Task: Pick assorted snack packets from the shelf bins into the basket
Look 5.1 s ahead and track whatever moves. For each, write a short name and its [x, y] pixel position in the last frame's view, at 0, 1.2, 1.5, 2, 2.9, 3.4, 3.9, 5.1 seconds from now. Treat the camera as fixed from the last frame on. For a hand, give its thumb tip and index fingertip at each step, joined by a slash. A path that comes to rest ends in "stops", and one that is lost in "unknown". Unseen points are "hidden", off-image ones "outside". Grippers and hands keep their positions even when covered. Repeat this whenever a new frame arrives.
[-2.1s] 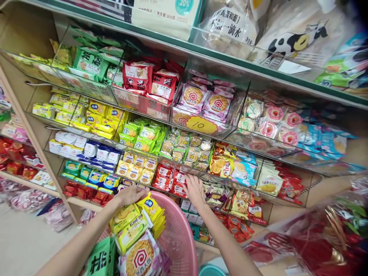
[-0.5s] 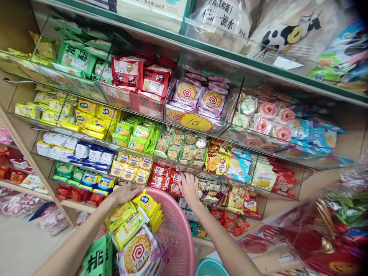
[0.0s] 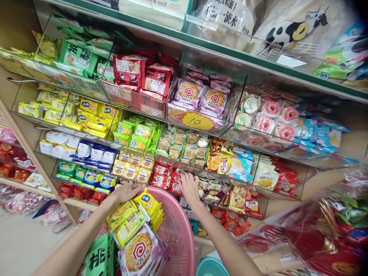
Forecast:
pink plastic basket: [151, 235] [148, 241] [147, 244] [146, 251] [144, 250] [144, 250] [143, 248] [143, 246]
small red snack packet: [177, 183] [172, 217] [170, 236] [168, 241] [162, 236] [162, 235] [162, 234] [162, 231]
right hand: [181, 180]/[180, 174] [172, 218]/[173, 210] [171, 241]/[168, 230] [172, 241]/[171, 242] [171, 247]/[164, 230] [174, 246]/[165, 230] [170, 246]/[163, 225] [165, 237]/[162, 229]

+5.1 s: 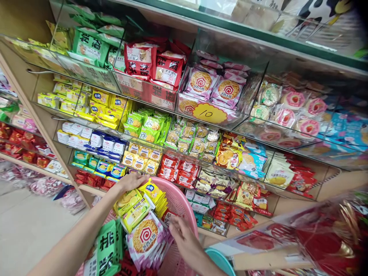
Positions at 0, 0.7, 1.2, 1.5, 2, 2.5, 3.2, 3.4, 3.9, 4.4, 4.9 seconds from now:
small red snack packet: hidden hidden hidden hidden [185, 176] [185, 176] [185, 176] [183, 176] [184, 176] [189, 179] [173, 220]
right hand: [172, 224]/[169, 217] [167, 221]/[162, 222] [167, 222]/[162, 222] [172, 220]/[164, 222] [175, 226]/[174, 229] [167, 212]/[168, 222] [188, 178]/[186, 174] [188, 178]/[187, 175] [189, 176]/[189, 173] [190, 182]/[191, 182] [173, 217]/[174, 213]

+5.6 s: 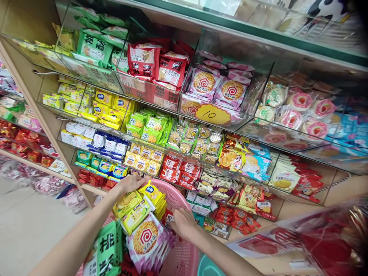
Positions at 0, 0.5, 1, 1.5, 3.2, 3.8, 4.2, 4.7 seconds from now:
left hand: [150, 178]/[143, 188] [146, 178]/[137, 188] [146, 176]/[137, 188] [147, 176]/[138, 188] [146, 176]/[136, 187] stops
right hand: [171, 222]/[173, 216] [168, 222]/[168, 213] [166, 226]/[166, 212] [168, 224]/[168, 211] [173, 218]/[168, 216] [169, 247]/[163, 228] [176, 235]/[169, 211] [174, 233]/[169, 205]

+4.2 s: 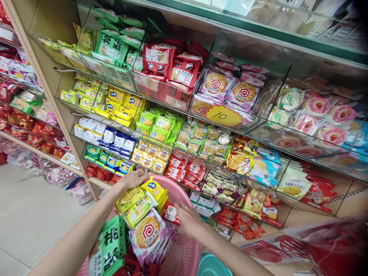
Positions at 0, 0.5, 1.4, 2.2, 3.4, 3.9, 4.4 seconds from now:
right hand: [180, 232]/[174, 209] [178, 230]/[174, 203] [181, 227]/[179, 208] [179, 231]/[177, 205] [180, 173]/[185, 169] [179, 172]/[182, 171] [184, 175]/[187, 174]

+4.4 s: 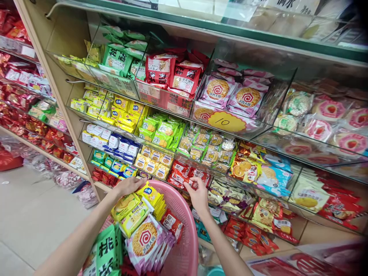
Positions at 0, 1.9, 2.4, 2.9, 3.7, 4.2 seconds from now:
small red snack packet: [195, 180] [193, 179] [191, 180] [190, 180] [189, 178] [182, 193]
right hand: [187, 182]/[190, 181] [194, 174]/[191, 173] [189, 169]/[188, 173] [190, 169]/[189, 172] [190, 169]/[189, 170] [194, 190]/[194, 193]

